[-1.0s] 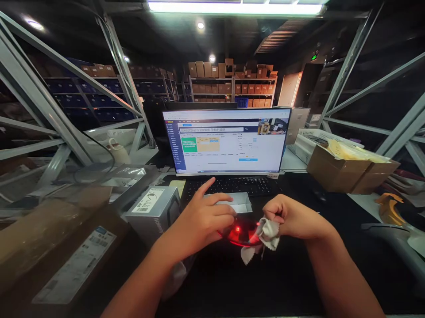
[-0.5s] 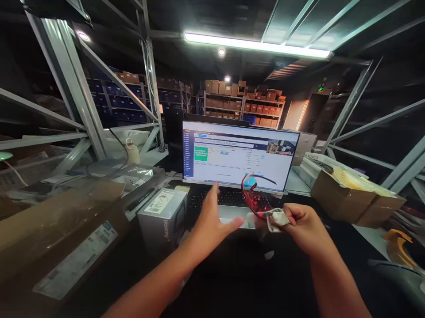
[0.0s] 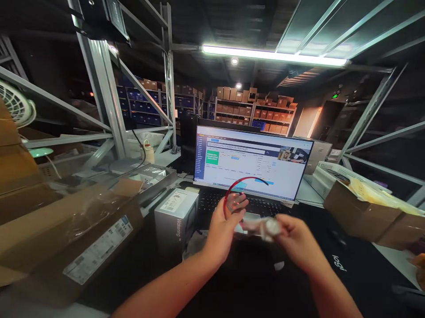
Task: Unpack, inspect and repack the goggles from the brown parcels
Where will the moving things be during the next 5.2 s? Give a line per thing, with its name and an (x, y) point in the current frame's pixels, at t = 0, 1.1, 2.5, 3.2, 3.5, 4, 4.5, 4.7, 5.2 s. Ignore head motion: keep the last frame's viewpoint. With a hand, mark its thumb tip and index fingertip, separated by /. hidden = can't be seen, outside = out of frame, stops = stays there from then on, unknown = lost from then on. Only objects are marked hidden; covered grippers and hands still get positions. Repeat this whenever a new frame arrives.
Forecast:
red-framed goggles: (239, 205) (263, 213) (256, 234) (257, 251) (253, 246) (266, 214) (271, 212) (269, 234) (266, 209)
white cleaning cloth: (266, 229) (299, 229) (277, 226) (254, 241) (274, 267) (271, 220) (270, 231) (298, 228) (290, 228)
left hand: (244, 210)/(239, 195) (259, 236)/(257, 205) (246, 236)/(262, 223) (258, 240)/(262, 239) (242, 235)/(257, 227) (239, 223)/(251, 199) (254, 234)/(261, 222) (263, 244)/(273, 237) (257, 232)/(265, 226)
right hand: (266, 228)/(286, 238) (262, 227)/(286, 244) (279, 230)/(305, 246) (257, 239)/(276, 255) (276, 267)/(306, 264) (273, 218)/(294, 239) (260, 234)/(280, 259) (278, 220)/(307, 235) (258, 228)/(276, 250)

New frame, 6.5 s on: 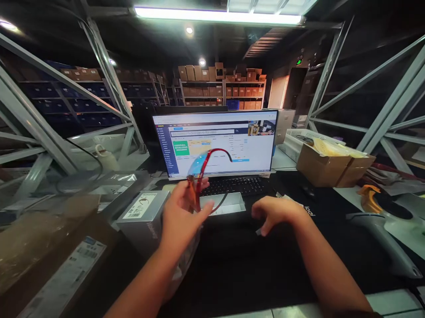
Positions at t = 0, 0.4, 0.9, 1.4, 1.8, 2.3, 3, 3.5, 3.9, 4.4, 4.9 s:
red-framed goggles: (199, 179) (187, 177) (190, 179) (188, 180) (187, 177) (191, 179) (180, 176) (181, 177) (181, 177) (179, 176) (185, 179)
white protective sleeve: (260, 231) (244, 205) (260, 181) (244, 195) (235, 191) (241, 193) (238, 206) (236, 213) (240, 210) (255, 193) (262, 176)
left hand: (214, 200)/(202, 184) (202, 191)/(190, 178) (194, 184)/(190, 180) (193, 186)/(189, 181) (194, 187)/(188, 181) (199, 190)/(193, 183) (189, 185)/(182, 179) (191, 186)/(184, 179) (191, 185)/(184, 179) (186, 184)/(183, 178) (191, 189)/(189, 180)
right hand: (265, 235)/(255, 221) (263, 201)/(263, 203) (270, 178)/(274, 180) (255, 185)/(247, 187) (248, 193)/(241, 190) (250, 181)/(252, 186) (241, 205)/(234, 195) (242, 208)/(242, 209) (246, 211)/(241, 208) (258, 189)/(257, 197) (268, 177)/(265, 186)

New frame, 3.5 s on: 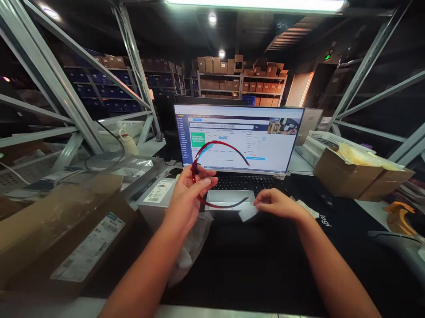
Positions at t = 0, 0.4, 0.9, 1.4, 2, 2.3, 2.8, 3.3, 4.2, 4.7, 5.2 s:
red-framed goggles: (202, 168) (202, 168) (200, 166) (207, 171) (208, 171) (206, 171) (207, 171) (208, 171) (208, 170) (208, 171) (213, 174)
white protective sleeve: (248, 211) (252, 208) (281, 192) (296, 174) stops
left hand: (212, 178)/(205, 170) (212, 177)/(204, 170) (207, 176)/(203, 169) (213, 182)/(209, 172) (214, 183)/(211, 174) (213, 183)/(210, 173) (214, 182)/(211, 173) (214, 184)/(212, 174) (215, 184)/(212, 174) (216, 184)/(212, 174) (221, 188)/(217, 178)
right hand: (256, 207)/(255, 208) (258, 210)/(253, 207) (279, 190)/(276, 198) (292, 178)/(286, 188) (293, 179)/(285, 190) (295, 178)/(287, 190) (293, 178)/(284, 190) stops

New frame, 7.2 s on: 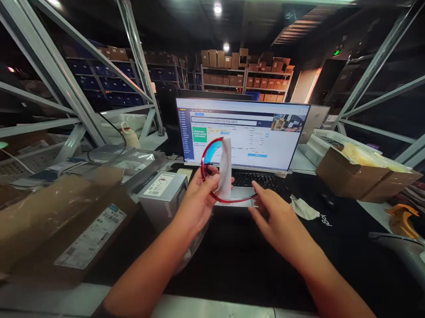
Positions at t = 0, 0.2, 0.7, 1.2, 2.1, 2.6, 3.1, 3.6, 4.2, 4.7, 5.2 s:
red-framed goggles: (212, 168) (226, 175) (223, 181) (256, 183) (285, 164) (312, 216) (300, 260) (297, 249) (279, 242) hidden hidden
white protective sleeve: (225, 170) (236, 180) (230, 181) (261, 187) (287, 170) (316, 223) (302, 263) (299, 252) (281, 247) hidden hidden
grey drawstring pouch: (193, 247) (193, 247) (193, 247) (193, 247) (243, 204) (253, 224) (251, 225) (248, 215) (235, 211) (235, 219) (249, 227)
left hand: (223, 174)/(214, 169) (236, 186)/(229, 179) (229, 179)/(225, 182) (244, 217)/(245, 202) (236, 231)/(243, 230) (251, 248)/(249, 222) (251, 211)/(249, 216) (252, 222)/(243, 231) (258, 226)/(247, 238) (266, 250)/(252, 252) (237, 278)/(208, 281)
right hand: (256, 205)/(251, 182) (251, 197)/(251, 172) (240, 207)/(230, 196) (274, 189)/(268, 184) (309, 168)/(301, 168) (345, 227)/(334, 220) (335, 286)/(326, 272) (327, 276)/(319, 262) (294, 255)/(284, 244) (265, 228)/(259, 233) (290, 239)/(282, 237)

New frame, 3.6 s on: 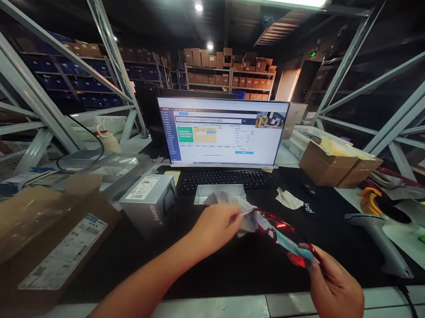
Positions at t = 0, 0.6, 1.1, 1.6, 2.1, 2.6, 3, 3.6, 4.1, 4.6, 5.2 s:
red-framed goggles: (282, 237) (265, 232) hidden hidden hidden hidden hidden hidden hidden hidden hidden
white protective sleeve: (284, 239) (268, 236) hidden hidden hidden hidden hidden hidden hidden hidden hidden
grey drawstring pouch: (236, 210) (223, 208) (224, 216) (237, 221) (242, 218) (239, 210) (263, 187) (224, 241) (231, 250) (238, 238) (238, 238)
black zippered goggle case: (225, 233) (225, 233) (225, 233) (225, 233) (225, 233) (225, 233) (225, 233) (228, 254) (230, 261) (236, 249) (235, 251)
left hand: (240, 216)/(231, 226) (244, 219)/(235, 232) (253, 241)/(240, 245) (226, 271)/(198, 279) (214, 218)/(213, 225) (232, 212)/(236, 216) (217, 255)/(230, 246) (228, 268)/(234, 262) (231, 280)/(223, 256) (219, 263)/(214, 230) (231, 277)/(224, 220)
right hand: (308, 257)/(301, 246) (279, 242)/(270, 233) (253, 221)/(247, 226) (274, 227)/(268, 227) (301, 190)/(295, 184) (246, 232)/(234, 195) (265, 190)/(268, 173) (241, 249)/(220, 234) (244, 261)/(219, 246) (273, 257)/(254, 234) (261, 263)/(244, 219)

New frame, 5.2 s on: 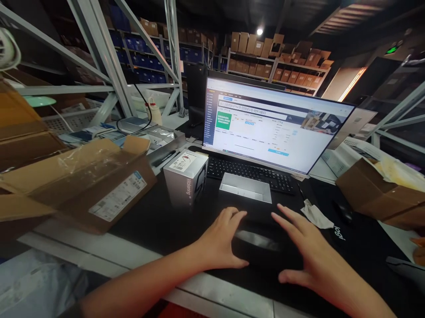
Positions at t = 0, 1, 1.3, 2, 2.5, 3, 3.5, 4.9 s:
black zippered goggle case: (258, 247) (229, 197) (230, 203) (254, 218) (258, 265) (300, 207) (328, 207) (252, 215)
white open box tray: (246, 188) (246, 188) (246, 188) (246, 188) (246, 188) (246, 188) (267, 207) (256, 218)
left hand: (245, 268)/(248, 214) (229, 190)/(229, 187) (231, 192)/(233, 193) (253, 222)/(254, 216) (254, 291)/(256, 240) (236, 203)/(235, 188) (239, 217)/(239, 219) (218, 193)/(210, 178)
right hand: (279, 269)/(271, 220) (242, 238)/(250, 232) (235, 238)/(235, 253) (286, 225)/(298, 243) (269, 209)/(259, 211) (314, 209)/(319, 181) (366, 191)/(365, 180) (262, 237)/(273, 229)

